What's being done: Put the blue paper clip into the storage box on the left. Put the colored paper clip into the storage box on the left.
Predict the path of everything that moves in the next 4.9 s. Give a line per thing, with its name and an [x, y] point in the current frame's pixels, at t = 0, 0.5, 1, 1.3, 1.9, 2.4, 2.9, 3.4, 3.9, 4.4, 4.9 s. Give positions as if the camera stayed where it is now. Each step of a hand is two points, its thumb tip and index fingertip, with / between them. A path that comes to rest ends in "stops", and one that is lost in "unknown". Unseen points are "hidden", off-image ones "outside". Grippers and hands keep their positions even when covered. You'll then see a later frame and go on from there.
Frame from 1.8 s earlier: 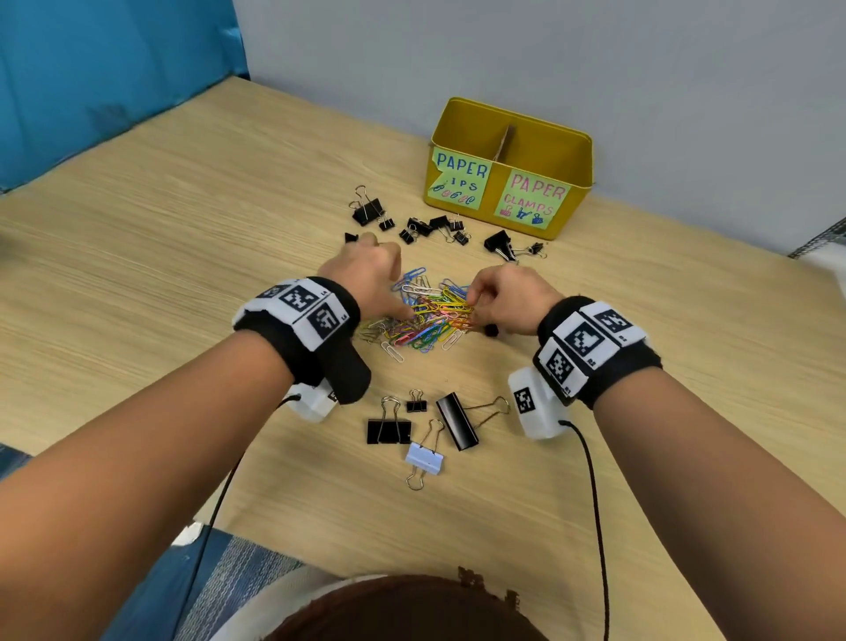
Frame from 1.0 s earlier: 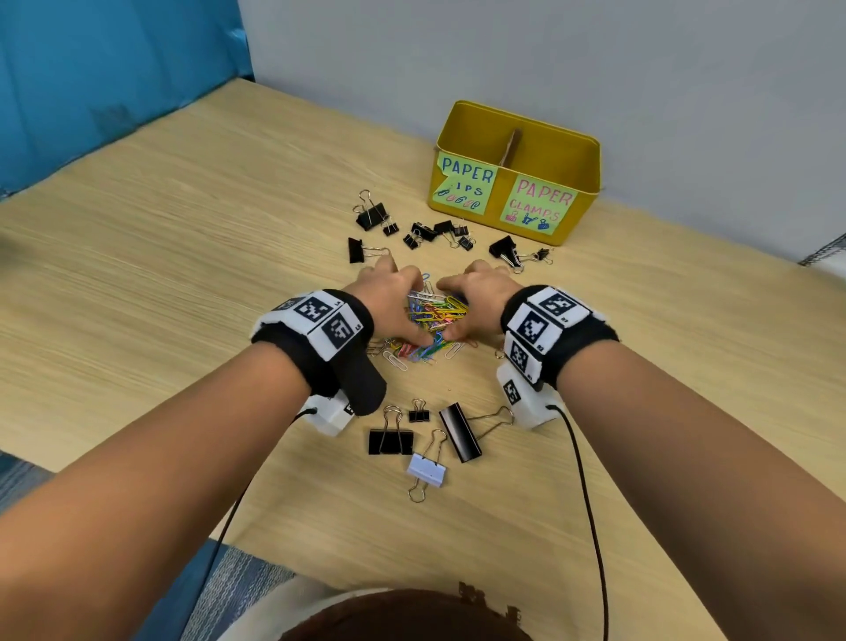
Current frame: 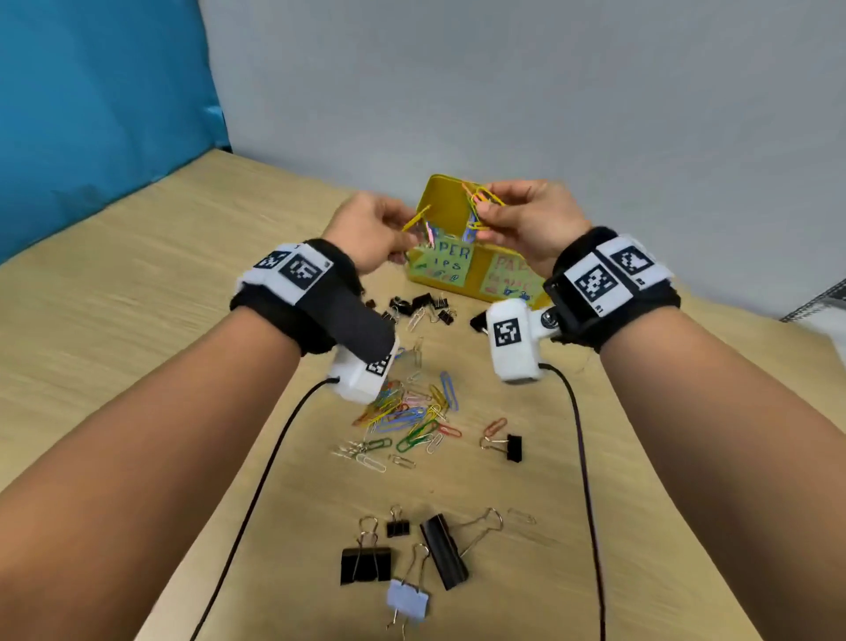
bunch of colored paper clips: [403, 414] [403, 414] [403, 414] [403, 414] [403, 414] [399, 415] [403, 398] [462, 226] [448, 231] hidden hidden
left hand: [410, 242]/[415, 227] [451, 195]/[447, 205] [435, 218]/[451, 206] [397, 346]/[414, 335] [395, 405]/[407, 384] [378, 453]/[392, 391] [377, 406]/[399, 383] [415, 260]/[422, 236] [457, 199]/[461, 198] [382, 363]/[405, 363] [356, 452]/[375, 424]
right hand: [477, 215]/[476, 200] [467, 202]/[464, 203] [453, 287]/[437, 286] [455, 353]/[435, 350] [437, 387]/[406, 376] [401, 448]/[405, 388] [406, 414]/[401, 405] [455, 243]/[460, 239] [471, 201]/[466, 195] [444, 371]/[422, 369] [501, 411]/[485, 406]

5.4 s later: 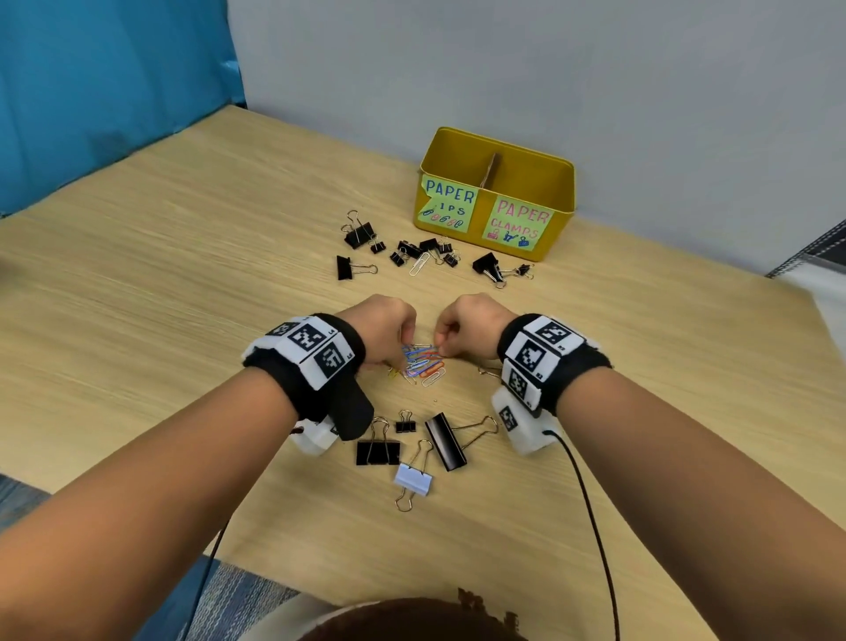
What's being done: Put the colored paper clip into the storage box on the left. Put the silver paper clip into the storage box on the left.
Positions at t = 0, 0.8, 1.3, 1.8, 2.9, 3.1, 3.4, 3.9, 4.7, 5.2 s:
bunch of blue paper clips: [422, 359] [413, 347] [438, 312] [471, 142] hidden hidden hidden hidden hidden hidden
silver paper clips: hidden hidden [416, 357] [416, 357] [416, 357] [409, 354] [404, 352] [406, 353] [424, 349] [435, 346]
left hand: [403, 365]/[406, 346] [400, 345]/[403, 339] [392, 313]/[396, 308] [450, 142]/[443, 140] [396, 370]/[376, 354] [391, 359]/[383, 344] [383, 354]/[382, 342] [364, 353]/[377, 348] [379, 321]/[369, 326] [377, 369]/[372, 358]
right hand: [442, 347]/[437, 342] [419, 352]/[418, 336] [438, 323]/[444, 326] [463, 147]/[471, 149] [424, 309]/[409, 313] [420, 337]/[407, 343] [411, 359]/[414, 345] [413, 357]/[414, 349] [437, 295]/[443, 327] [423, 359]/[434, 362]

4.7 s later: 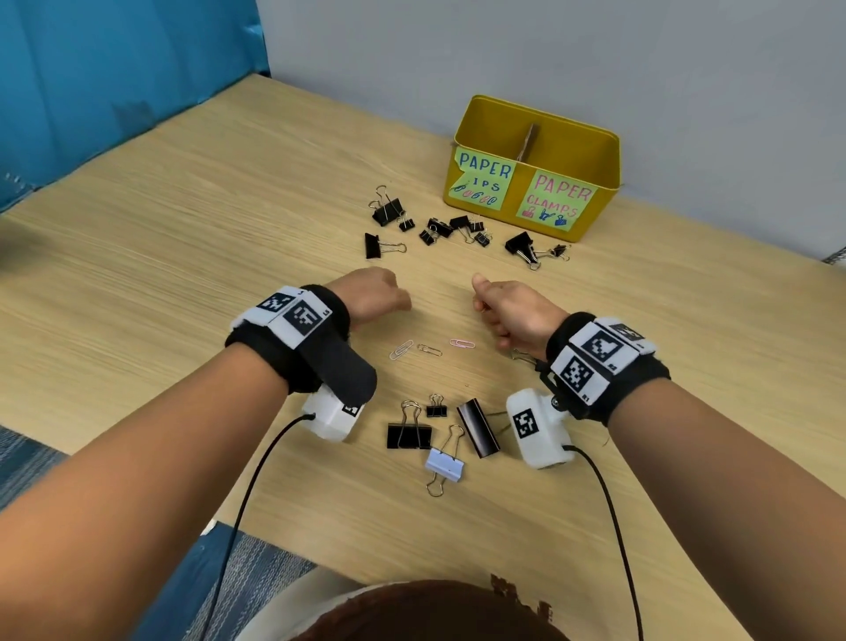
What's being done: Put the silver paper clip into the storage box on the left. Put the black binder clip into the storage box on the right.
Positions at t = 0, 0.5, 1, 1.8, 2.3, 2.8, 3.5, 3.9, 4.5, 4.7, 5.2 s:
silver paper clips: [456, 332] [467, 330] [472, 301] [479, 302] [517, 213] [530, 92] hidden hidden hidden hidden hidden
large black binder clip: [478, 427] [478, 427] [478, 427] [478, 427] [478, 427] [478, 427] [478, 427] [469, 419] [492, 388] [500, 378] [618, 132]
wide black binder clip: [408, 436] [408, 436] [408, 436] [408, 436] [408, 436] [408, 436] [408, 436] [426, 416] [451, 386] [443, 379] [567, 137]
left hand: [409, 302]/[399, 307] [406, 351]/[401, 340] [426, 310]/[409, 332] [443, 333]/[436, 330] [456, 310]/[427, 317] [501, 109]/[503, 126] [478, 336]/[483, 297] [433, 490]/[462, 391] [452, 385]/[448, 386] [444, 378]/[449, 384] [590, 110]/[583, 129]
right hand: [470, 276]/[476, 310] [453, 342]/[464, 345] [462, 304]/[467, 319] [468, 307]/[473, 321] [509, 222]/[513, 231] [508, 107]/[510, 108] [502, 293]/[498, 268] [458, 458]/[468, 365] [477, 410]/[475, 380] [491, 400]/[487, 376] [592, 114]/[619, 108]

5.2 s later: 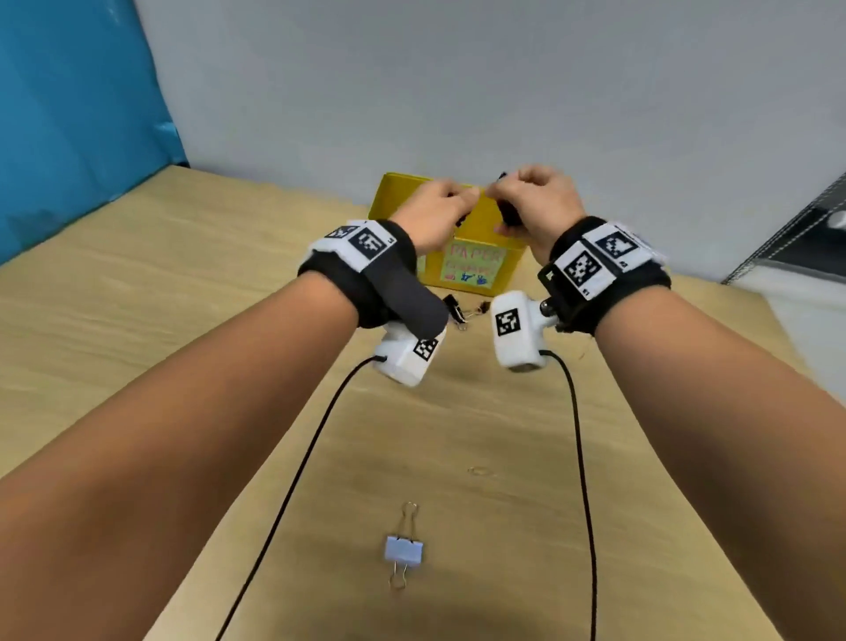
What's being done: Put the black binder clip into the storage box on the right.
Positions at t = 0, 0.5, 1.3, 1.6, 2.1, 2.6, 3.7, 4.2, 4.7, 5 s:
large black binder clip: [508, 207] [488, 233] hidden hidden hidden hidden hidden hidden hidden hidden
light blue binder clip: [403, 551] [403, 551] [416, 529] [413, 426] [455, 271] [448, 205] hidden hidden hidden hidden
pair of black binder clips: [455, 309] [455, 309] [455, 309] [446, 309] [475, 329] [481, 276] hidden hidden hidden hidden
bunch of small black binder clips: [386, 302] [386, 302] [386, 302] [386, 302] [386, 302] [386, 302] [354, 305] [344, 312] [340, 311] [354, 320]
medium black binder clips: [312, 289] [312, 289] [312, 289] [312, 289] [312, 289] [312, 289] [312, 289] [318, 296] [324, 303] [324, 312]
left hand: [478, 191]/[477, 206] [497, 182]/[477, 199] [410, 535]/[434, 482] [405, 425]/[409, 406] [453, 282]/[449, 266] [445, 207]/[443, 199] [334, 329]/[341, 294] [313, 329]/[330, 260] [334, 336]/[336, 303] [326, 327]/[334, 311]
right hand: [483, 193]/[503, 187] [480, 203]/[470, 208] [457, 334]/[469, 278] [438, 321]/[441, 294] [478, 327]/[468, 324] [477, 280]/[465, 267] [348, 324]/[363, 291] [358, 325]/[352, 293] [335, 330]/[348, 298] [354, 334]/[358, 316]

